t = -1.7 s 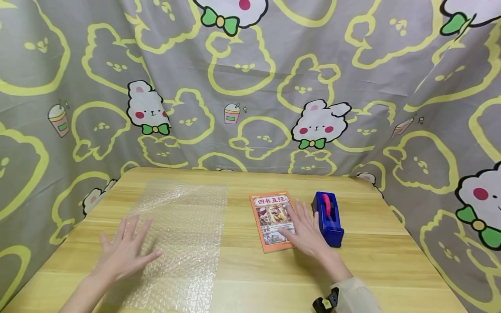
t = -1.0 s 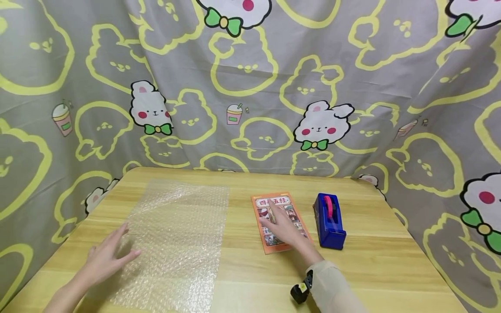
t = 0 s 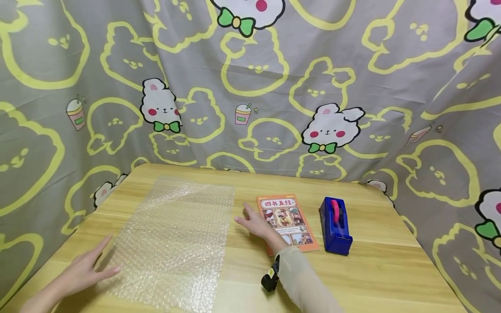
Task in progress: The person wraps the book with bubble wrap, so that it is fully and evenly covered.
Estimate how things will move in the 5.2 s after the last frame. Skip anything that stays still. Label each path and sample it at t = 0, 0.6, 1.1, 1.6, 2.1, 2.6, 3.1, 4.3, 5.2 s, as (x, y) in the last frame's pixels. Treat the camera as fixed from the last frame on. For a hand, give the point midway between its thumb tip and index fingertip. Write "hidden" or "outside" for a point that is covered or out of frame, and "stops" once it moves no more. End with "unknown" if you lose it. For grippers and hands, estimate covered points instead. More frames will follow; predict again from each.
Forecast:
right hand: (240, 211) (232, 211) (233, 217) (232, 220) (231, 223) (231, 225) (231, 230) (231, 237) (231, 232)

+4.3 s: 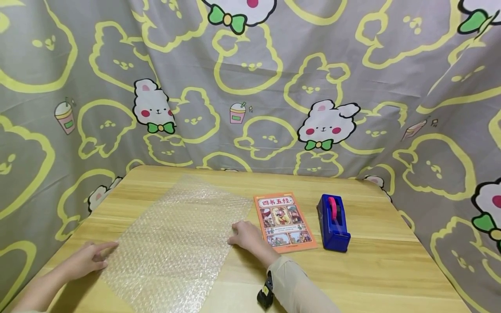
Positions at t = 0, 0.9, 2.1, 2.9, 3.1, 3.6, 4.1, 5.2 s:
left hand: (114, 256) (153, 247) (200, 236) (227, 231) (234, 230) (248, 231) (255, 231) (265, 239)
right hand: (229, 238) (229, 233) (264, 228) (282, 228) (286, 228) (296, 229) (297, 227) (296, 232)

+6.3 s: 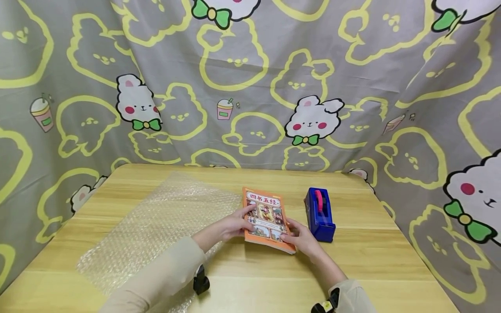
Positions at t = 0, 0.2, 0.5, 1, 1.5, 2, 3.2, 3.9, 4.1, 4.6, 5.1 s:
orange illustrated book: (266, 219) (268, 218) (266, 214) (253, 216) (234, 214) (215, 216) (179, 224) (177, 229) stops
left hand: (255, 218) (257, 217) (254, 213) (238, 215) (215, 217) (196, 220) (156, 232) (153, 240) stops
right hand: (284, 229) (284, 227) (285, 221) (273, 218) (253, 215) (235, 217) (198, 223) (193, 228) stops

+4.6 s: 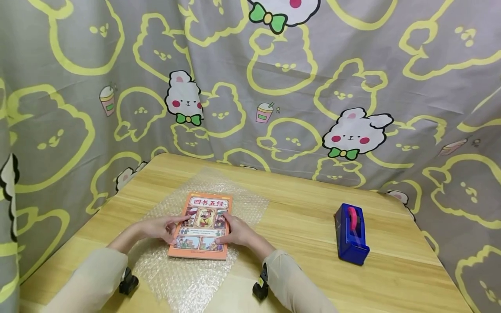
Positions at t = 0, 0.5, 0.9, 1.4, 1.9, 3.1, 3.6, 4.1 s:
right hand: (218, 226) (219, 226) (219, 225) (218, 226) (218, 226) (223, 223) (221, 243) (214, 277)

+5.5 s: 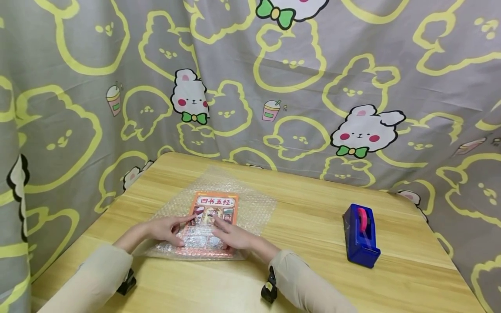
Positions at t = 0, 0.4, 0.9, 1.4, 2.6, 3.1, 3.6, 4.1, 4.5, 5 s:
left hand: (190, 231) (192, 238) stops
right hand: (211, 223) (215, 217) (219, 212) (243, 185) (243, 172) (238, 169) (228, 170) (223, 184) (221, 190) (229, 188)

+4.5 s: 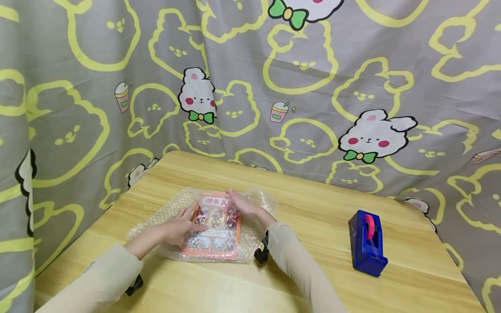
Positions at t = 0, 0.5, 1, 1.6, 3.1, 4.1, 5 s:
right hand: (226, 191) (234, 189) (252, 186) (265, 185) (247, 209) (217, 219) (214, 220)

